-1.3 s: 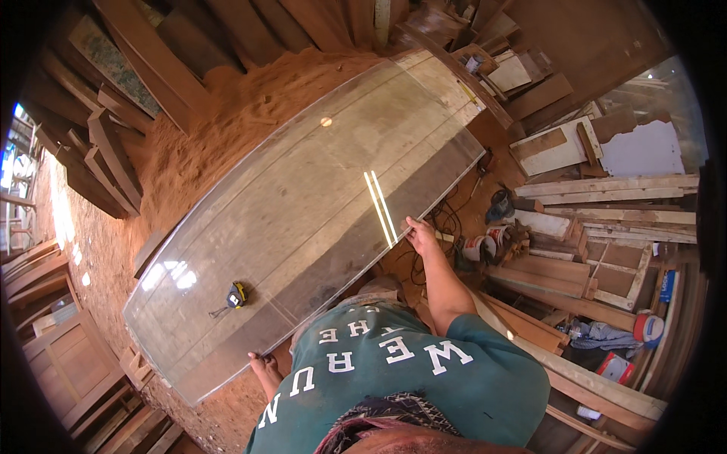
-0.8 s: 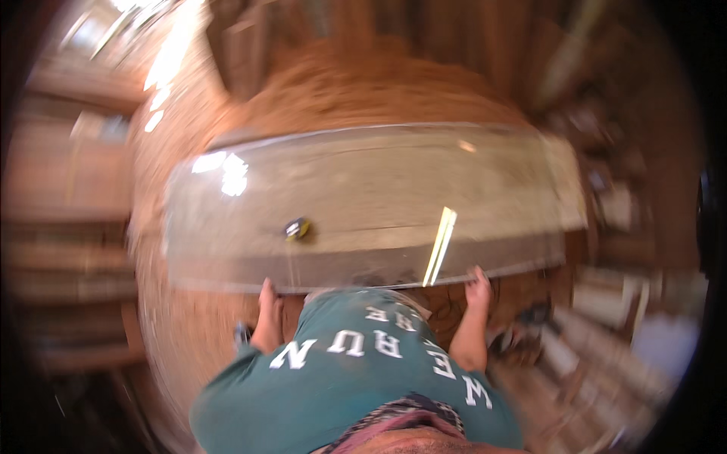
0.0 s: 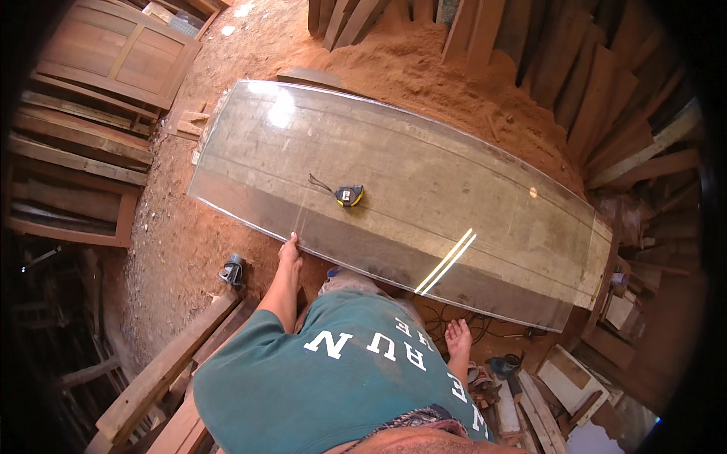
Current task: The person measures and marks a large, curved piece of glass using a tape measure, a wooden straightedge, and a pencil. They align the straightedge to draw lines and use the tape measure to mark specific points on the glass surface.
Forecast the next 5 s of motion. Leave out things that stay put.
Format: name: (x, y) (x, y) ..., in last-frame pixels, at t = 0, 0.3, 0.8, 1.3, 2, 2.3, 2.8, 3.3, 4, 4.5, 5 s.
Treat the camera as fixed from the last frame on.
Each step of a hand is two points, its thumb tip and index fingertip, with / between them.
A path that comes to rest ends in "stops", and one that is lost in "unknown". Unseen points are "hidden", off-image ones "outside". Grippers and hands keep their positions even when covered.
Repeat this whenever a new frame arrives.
dark brown wooden plank: (605, 284) (605, 284) (605, 284) (605, 284) (605, 284) (605, 284) (605, 274) (624, 326) outside outside outside
left hand: (293, 230)/(298, 233) (312, 247)/(322, 259) (401, 291)/(389, 287) (494, 329)/(500, 316) (424, 271)/(425, 260) (431, 271)/(431, 259) (440, 308)/(436, 299) (466, 300)/(464, 289) (492, 327)/(493, 318) (484, 326)/(486, 316) (496, 352)/(498, 340)
right hand: (463, 319)/(460, 318) (433, 331)/(437, 328) (410, 368)/(410, 362) (390, 380)/(392, 379) (471, 366)/(470, 365) (543, 346)/(540, 344) (581, 326)/(577, 325) (602, 366)/(602, 364) outside outside outside

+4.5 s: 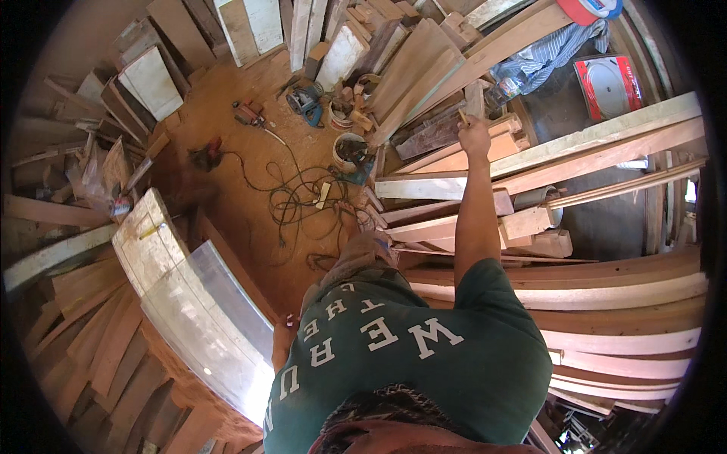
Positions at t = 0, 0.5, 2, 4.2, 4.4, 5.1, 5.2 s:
dark brown wooden plank: (432, 134) (437, 98) (439, 149) (439, 149) (439, 149) hidden hidden
left hand: (297, 317)/(290, 313) (299, 289)/(289, 286) outside outside outside (313, 377)/(303, 376) (307, 380)/(299, 382)
right hand: (460, 123)/(463, 117) (465, 101)/(469, 94) (396, 284)/(398, 278) unknown

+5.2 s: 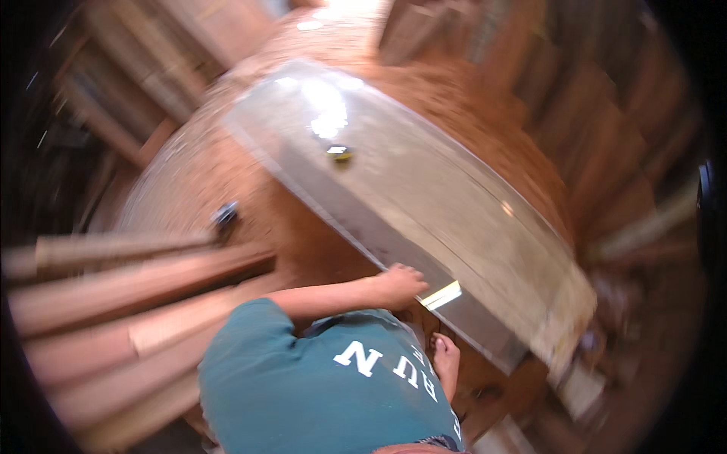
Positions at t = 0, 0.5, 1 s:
left hand: (413, 304)/(420, 292) (362, 333)/(357, 318) (316, 333)/(308, 323)
right hand: (440, 342)/(438, 337) (453, 301)/(461, 307) (377, 282)/(387, 281)

